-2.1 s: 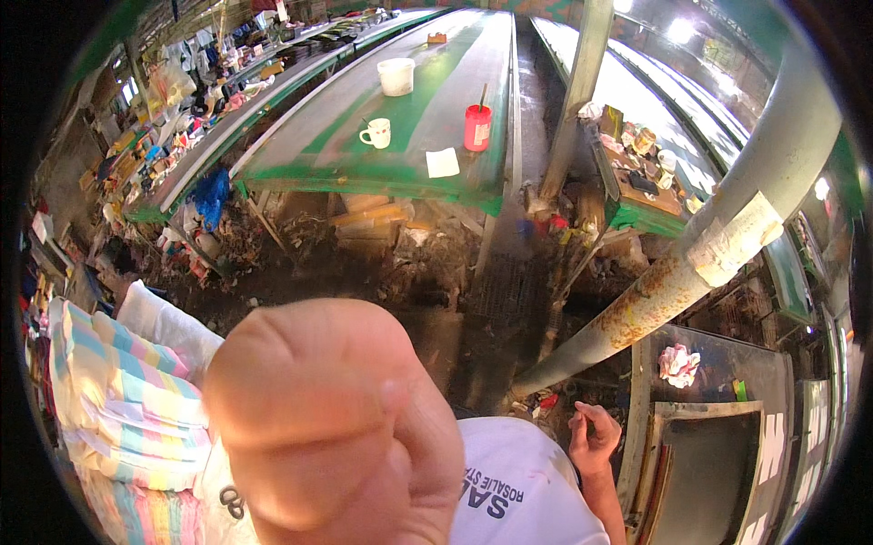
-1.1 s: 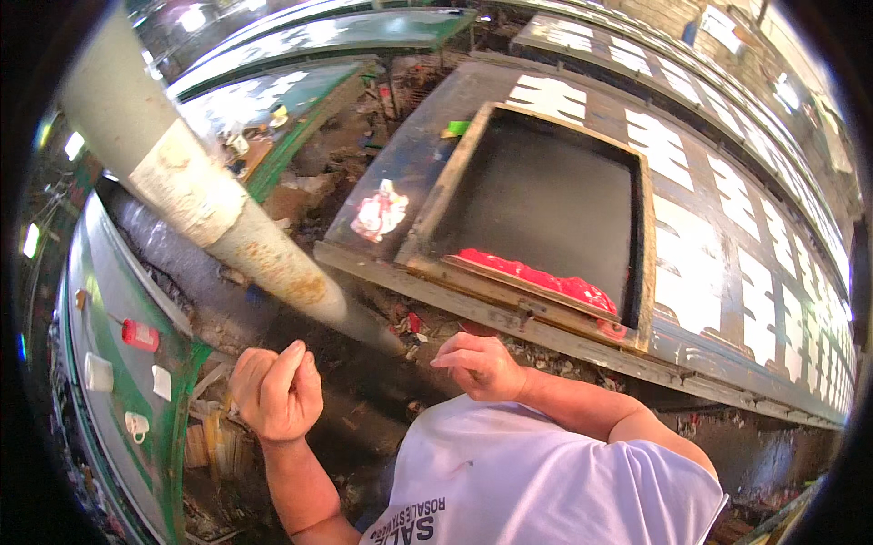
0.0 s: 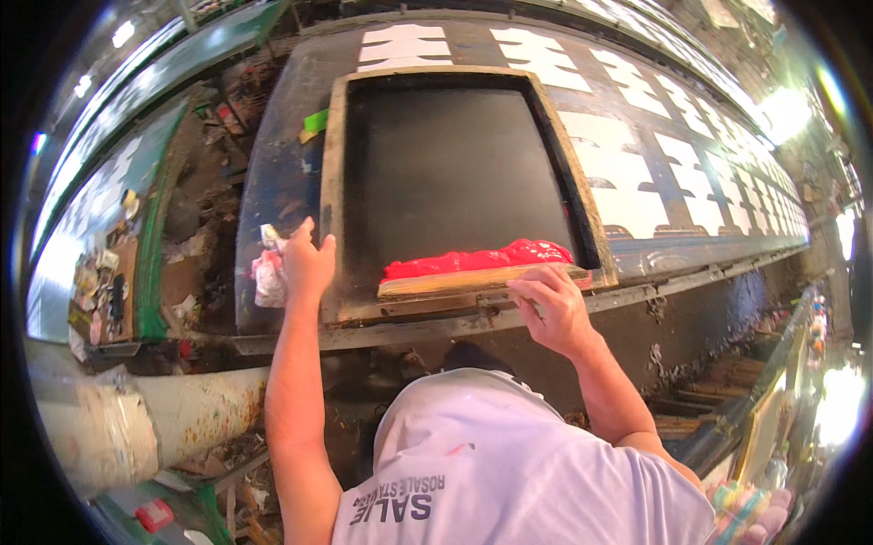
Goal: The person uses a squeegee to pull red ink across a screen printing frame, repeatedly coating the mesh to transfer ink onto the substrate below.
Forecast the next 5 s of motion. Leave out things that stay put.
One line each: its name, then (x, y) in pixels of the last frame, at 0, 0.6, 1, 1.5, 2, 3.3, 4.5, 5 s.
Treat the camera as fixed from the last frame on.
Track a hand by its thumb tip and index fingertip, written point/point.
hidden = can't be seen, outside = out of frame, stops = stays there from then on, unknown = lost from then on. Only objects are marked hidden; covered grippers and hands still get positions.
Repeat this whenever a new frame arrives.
wooden squeegee: (480, 281) (480, 281) (480, 281) (480, 281) (480, 281) (465, 219) (449, 85) (450, 91)
left hand: (329, 237)/(310, 221) (332, 220)/(317, 215) (328, 225)/(317, 217) (326, 222)/(314, 211) (328, 223)/(315, 213) (337, 216)/(317, 203) (327, 220)/(312, 208) (329, 218)/(312, 207)
right hand: (523, 298)/(515, 285) (585, 225)/(594, 203) (584, 222)/(596, 197) (586, 218)/(595, 195) (584, 219)/(593, 196) (489, 236)/(469, 215) (466, 92)/(448, 84) (469, 98)/(449, 92)

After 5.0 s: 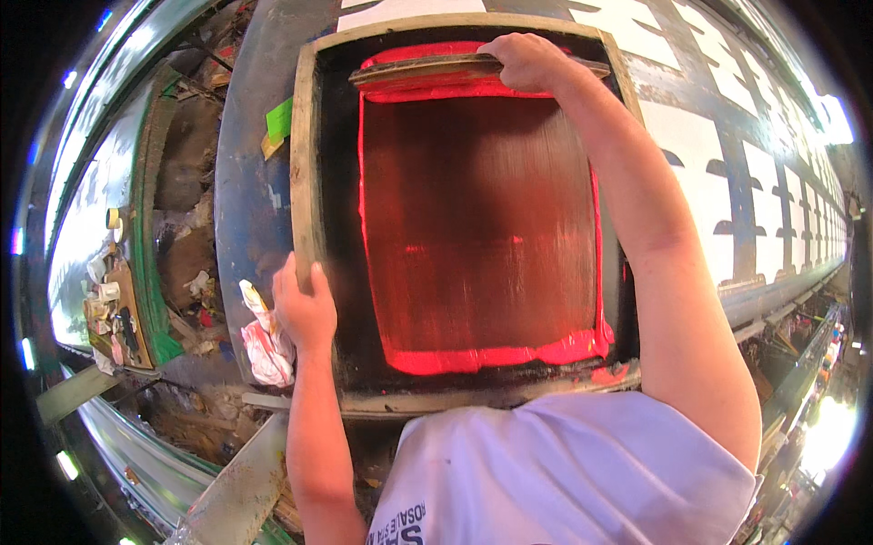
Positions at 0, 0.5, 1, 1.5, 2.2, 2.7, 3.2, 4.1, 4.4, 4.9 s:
wooden screen printing frame: (471, 207) (484, 198) (493, 194) (500, 205) (502, 201) (608, 185) (679, 190) (693, 206) (669, 195) (686, 207)
wooden squeegee: (477, 64) (504, 296) (504, 404) (557, 391) (557, 391) (557, 391) (557, 391) (557, 391) (704, 336) (722, 347)
left hand: (315, 268)/(292, 254) (316, 245)/(294, 237) (320, 238)/(298, 241) (310, 248)/(290, 249) (309, 257)/(295, 255) (383, 227)/(363, 220) (554, 235)/(529, 228) (570, 237)/(544, 228) (570, 231)/(543, 223) (589, 225)/(574, 199)
right hand: (510, 71)/(477, 57) (527, 283)/(502, 269) (495, 396)/(503, 367) (630, 280)/(650, 253) (641, 264)/(656, 235) (708, 246)/(715, 224) (740, 252)/(746, 231) (741, 274)/(752, 253) (711, 341)/(709, 329) (715, 328)/(705, 317)

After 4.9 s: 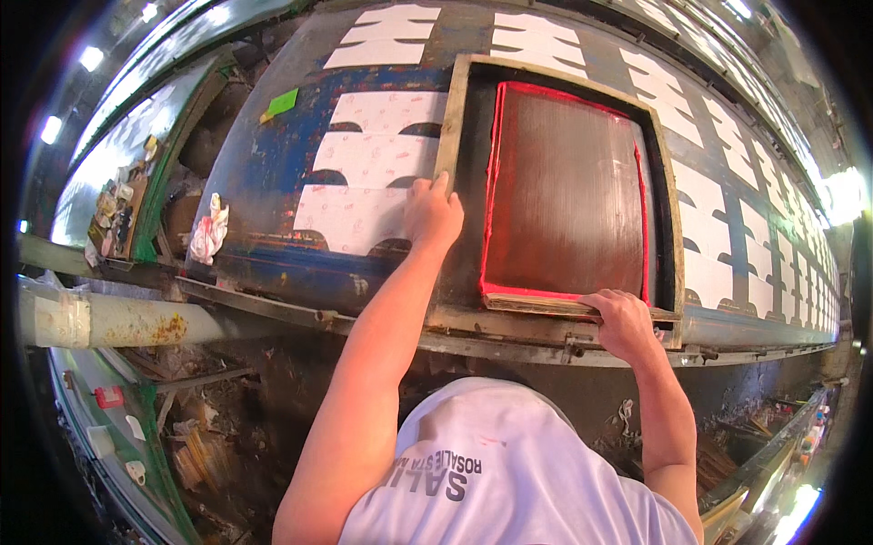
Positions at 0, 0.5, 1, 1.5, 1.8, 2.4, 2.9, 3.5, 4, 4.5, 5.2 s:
wooden screen printing frame: (562, 191) (562, 190) (558, 198) (557, 196) (560, 204) (563, 214) (564, 202) (573, 204) (581, 204) (642, 209) (697, 231)
wooden squeegee: (580, 307) (573, 258) (573, 125) (576, 92) (579, 125) (580, 299) (577, 320) stops
left hand: (453, 197)/(442, 175) (451, 198)/(440, 178) (439, 206)/(431, 184) (436, 209)/(430, 187) (436, 204)/(430, 182) (442, 188)/(420, 170) (436, 190)/(408, 189) (422, 197)/(401, 198) (419, 203)/(404, 198) (498, 198)/(477, 189) (621, 235)/(607, 227)
right hand: (600, 317)/(583, 301) (586, 278)/(574, 252) (579, 130)/(566, 120) (585, 99)/(570, 87) (590, 131)/(573, 122) (586, 304)/(571, 289) (570, 343)/(579, 318) (658, 274)/(677, 252) (669, 271)/(677, 253) (710, 273)/(713, 262) (740, 292)/(743, 283)

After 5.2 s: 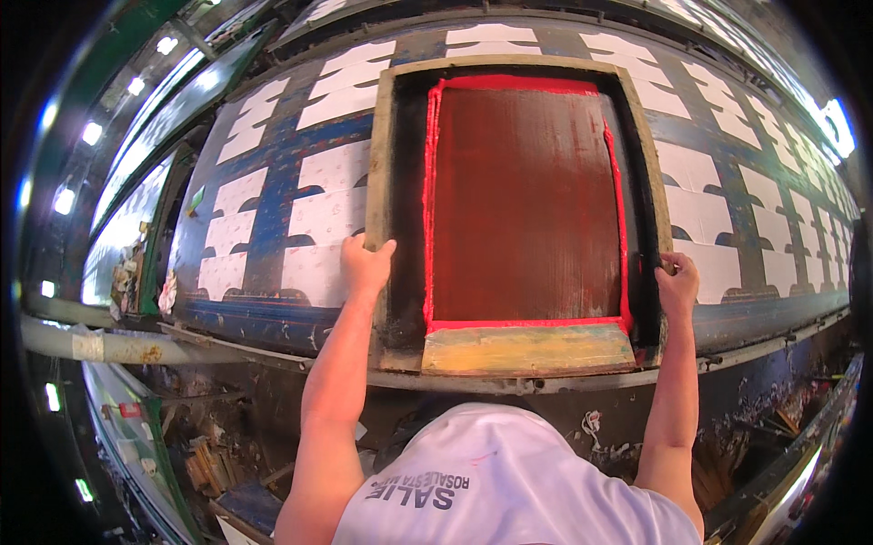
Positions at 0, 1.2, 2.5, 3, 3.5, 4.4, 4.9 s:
wooden screen printing frame: (521, 204) (519, 214) (520, 224) (518, 212) (525, 224) (538, 215) (541, 212)
wooden squeegee: (529, 350) (557, 320) (522, 122) (523, 97) (536, 183) (529, 336) (672, 341)
left hand: (392, 244)/(376, 241) (407, 229)/(397, 214) (390, 251)/(385, 231) (390, 248)/(385, 227) (392, 239)/(385, 220) (392, 228)/(372, 230) (385, 235)/(367, 243)
right hand: (660, 270)/(664, 256) (558, 337)/(537, 319) (525, 122)/(512, 115) (530, 99)/(517, 92) (545, 185)/(531, 179) (546, 365)/(553, 338) (646, 276)/(662, 247)

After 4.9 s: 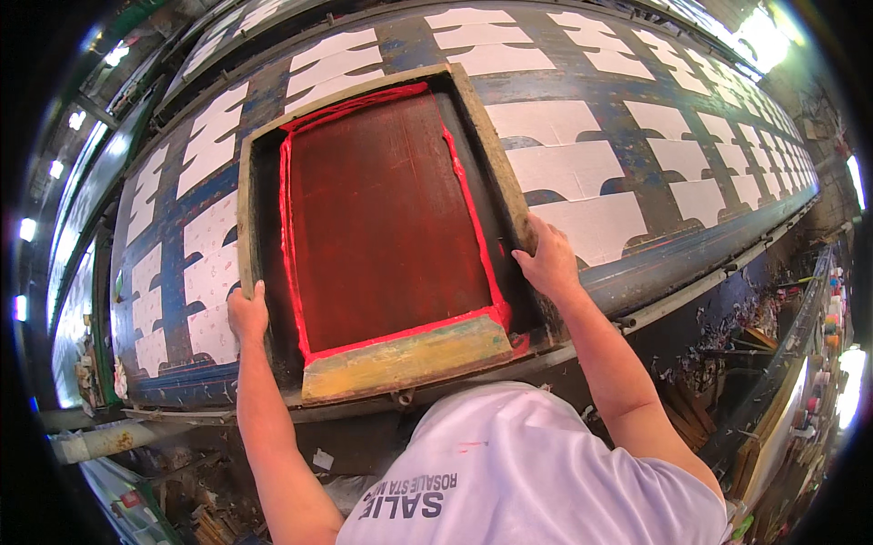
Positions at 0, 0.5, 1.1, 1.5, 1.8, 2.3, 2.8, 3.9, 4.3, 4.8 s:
wooden screen printing frame: (385, 221) (388, 220) (483, 183) (553, 176) (561, 172) (565, 179) (558, 189) (556, 187) stops
wooden squeegee: (406, 360) (406, 360) (406, 360) (406, 360) (406, 360) (406, 360) (610, 285) (559, 149) (523, 79) (525, 78)
left hand: (259, 282)/(249, 293) (263, 293)/(254, 297) (322, 251)/(306, 255) (427, 237)/(401, 245) (445, 234)/(425, 234) (442, 238)/(418, 242) (440, 230)/(411, 215) (447, 233)/(433, 215) (445, 242)/(433, 221) (444, 243)/(433, 220)
right hand: (518, 254)/(530, 217) (527, 249)/(525, 218) (613, 209)/(610, 187) (665, 211)/(662, 186) (669, 210)/(667, 186) (667, 229)/(669, 200) (627, 288)/(612, 274) (564, 153)/(548, 143) (531, 81)/(515, 77) (532, 82)/(519, 79)

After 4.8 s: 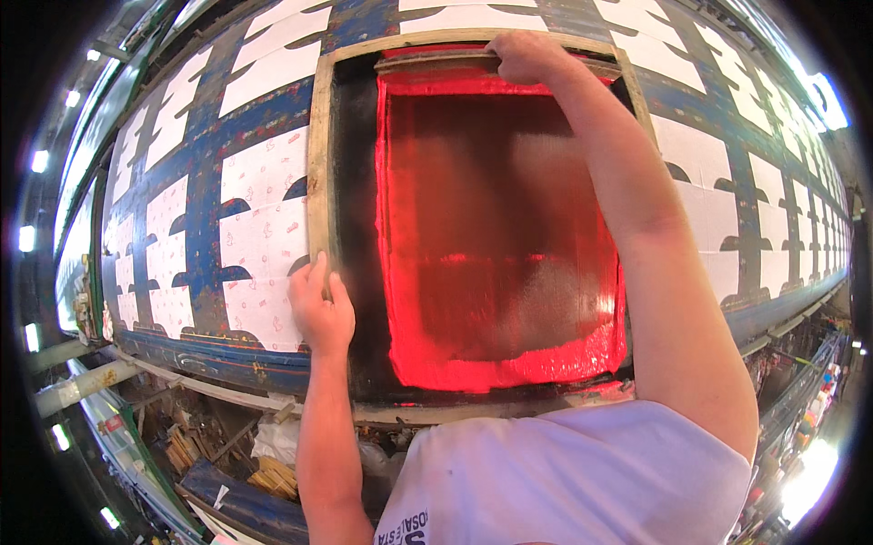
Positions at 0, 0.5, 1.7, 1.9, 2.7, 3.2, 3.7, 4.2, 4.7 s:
wooden screen printing frame: (491, 218) (501, 226) (522, 227) (521, 222) (588, 213) (684, 218) (698, 220) (685, 219) (699, 234)
wooden squeegee: (496, 59) (521, 246) (517, 385) (517, 385) (517, 385) (517, 385) (517, 385) (680, 339) (708, 344)
left hand: (334, 279)/(322, 254) (337, 259)/(325, 236) (327, 250)/(304, 255) (330, 255)/(309, 257) (374, 244)/(358, 240) (538, 245)/(511, 242) (590, 250)/(568, 246) (590, 244)/(567, 238) (605, 232)/(595, 209)
right hand: (506, 66)/(491, 57) (533, 266)/(518, 251) (641, 293)/(665, 262) (641, 286)/(664, 252) (702, 276)/(711, 249) (745, 276)/(752, 252) (752, 273)/(758, 251) (720, 358)/(713, 348) (720, 349)/(712, 338)

